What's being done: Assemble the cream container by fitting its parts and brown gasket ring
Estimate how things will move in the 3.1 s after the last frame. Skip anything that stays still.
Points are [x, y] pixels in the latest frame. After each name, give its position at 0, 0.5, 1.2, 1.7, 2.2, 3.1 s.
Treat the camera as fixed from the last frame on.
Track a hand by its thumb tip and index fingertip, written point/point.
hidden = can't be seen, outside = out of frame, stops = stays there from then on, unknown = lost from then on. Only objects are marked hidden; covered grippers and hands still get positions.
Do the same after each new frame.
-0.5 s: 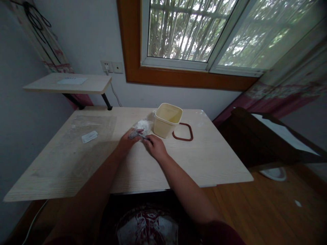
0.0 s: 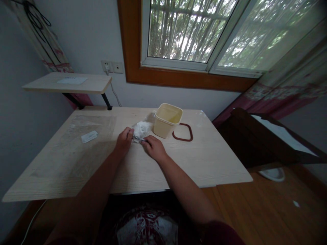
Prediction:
left hand: [133, 130]/[133, 136] [139, 135]/[139, 139] [139, 135]/[138, 141] [132, 131]/[132, 137] [128, 129]/[130, 134] unknown

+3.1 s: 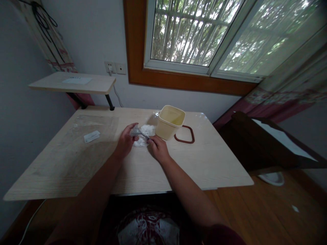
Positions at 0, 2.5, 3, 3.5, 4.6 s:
clear plastic bag of white scraps: [145, 133] [150, 140] [143, 136] [142, 140] [142, 140]
right hand: [149, 141]/[146, 140] [168, 134]/[161, 138] [160, 138]/[159, 132] [155, 139]/[157, 132] [159, 140]/[157, 137]

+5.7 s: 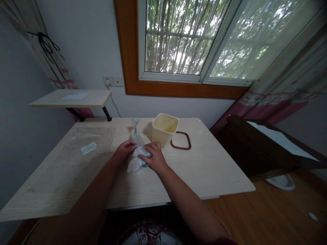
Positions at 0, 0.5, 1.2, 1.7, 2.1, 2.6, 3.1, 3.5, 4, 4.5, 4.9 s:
clear plastic bag of white scraps: [137, 156] [136, 159] [134, 161] [130, 159] [134, 155] [182, 141] [201, 136] [196, 132] [200, 135] stops
left hand: [137, 146]/[136, 146] [137, 146]/[135, 144] [130, 138]/[129, 139] [131, 139]/[129, 142] [127, 138]/[128, 139] [127, 138]/[128, 140] [129, 139]/[130, 141] [130, 140]/[131, 142] [131, 140]/[132, 143] [132, 141]/[133, 143] [129, 139]/[130, 140]
right hand: [139, 156]/[141, 149] [139, 156]/[140, 155] [144, 154]/[138, 146] [135, 165]/[131, 154] [140, 159]/[137, 150] [192, 141]/[186, 136] [205, 131]/[205, 132] [200, 131]/[202, 127] [191, 136]/[189, 132] [172, 152]/[169, 149] [172, 152]/[168, 150]

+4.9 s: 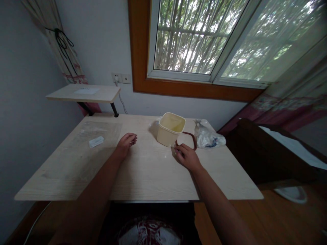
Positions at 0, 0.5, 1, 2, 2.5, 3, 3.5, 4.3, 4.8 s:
cream plastic container: [171, 129] [171, 129] [171, 129] [171, 129] [171, 129] [171, 129] [171, 129] [169, 128] [155, 124]
small white wipe: [96, 142] [97, 140] [97, 142] [141, 148] [152, 150] [159, 147] stops
left hand: [136, 136]/[136, 137] [105, 139]/[104, 137] [92, 142]/[90, 143] [136, 145]/[134, 145] [150, 146]/[146, 146] [144, 143]/[142, 144] [145, 130]/[146, 130] [159, 122]/[157, 124] [146, 126]/[144, 127]
right hand: [177, 152]/[174, 149] [178, 152]/[174, 149] [178, 152]/[174, 149] [162, 160]/[158, 156] [153, 156]/[152, 151] [161, 148]/[161, 148] stops

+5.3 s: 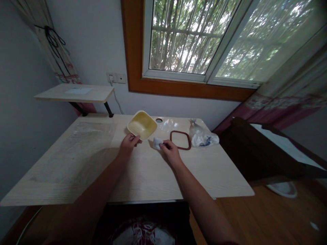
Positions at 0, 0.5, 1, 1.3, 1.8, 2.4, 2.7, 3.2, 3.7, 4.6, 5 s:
cream plastic container: [143, 126] [149, 131] [151, 132] [153, 133] [152, 135] [150, 133] [150, 133] stops
small white wipe: [158, 144] [158, 143] [158, 143] [163, 141] [163, 141] [149, 146] [146, 146] [151, 142] [151, 142] [154, 141] [145, 144]
left hand: [140, 136]/[136, 138] [149, 145]/[145, 144] [149, 147]/[146, 145] [144, 143]/[138, 140] [143, 142]/[139, 140] [143, 141]/[138, 141] [144, 141]/[139, 142] [144, 141]/[139, 142] [146, 143]/[140, 143] [142, 139]/[138, 141] [141, 137]/[137, 139]
right hand: [160, 145]/[160, 145] [161, 144]/[161, 143] [162, 143]/[162, 143] [165, 142]/[165, 142] [165, 143]/[164, 141] [152, 152]/[152, 146] [147, 157]/[147, 146] [151, 151]/[153, 143] [151, 152]/[152, 144] [152, 150]/[154, 142] [145, 155]/[147, 144]

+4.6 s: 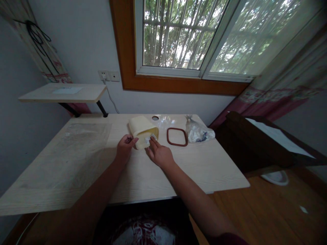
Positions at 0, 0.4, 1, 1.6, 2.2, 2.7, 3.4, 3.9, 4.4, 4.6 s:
cream plastic container: [143, 131] [143, 131] [133, 125] stops
small white wipe: [150, 140] [141, 143] [133, 134] [127, 137] [129, 138] [133, 136] [132, 137] [136, 135] [142, 133] [140, 133]
left hand: [137, 138]/[133, 140] [136, 137]/[132, 139] [121, 120]/[121, 127] [123, 124]/[121, 133] [125, 125]/[122, 134] stops
right hand: [148, 149]/[150, 141] [141, 154]/[143, 142] [134, 141]/[134, 135] [128, 147]/[128, 137] [132, 146]/[131, 137] [134, 146]/[134, 136] [134, 146]/[133, 137] [137, 145]/[135, 135] [139, 143]/[139, 134] [139, 143]/[138, 134]

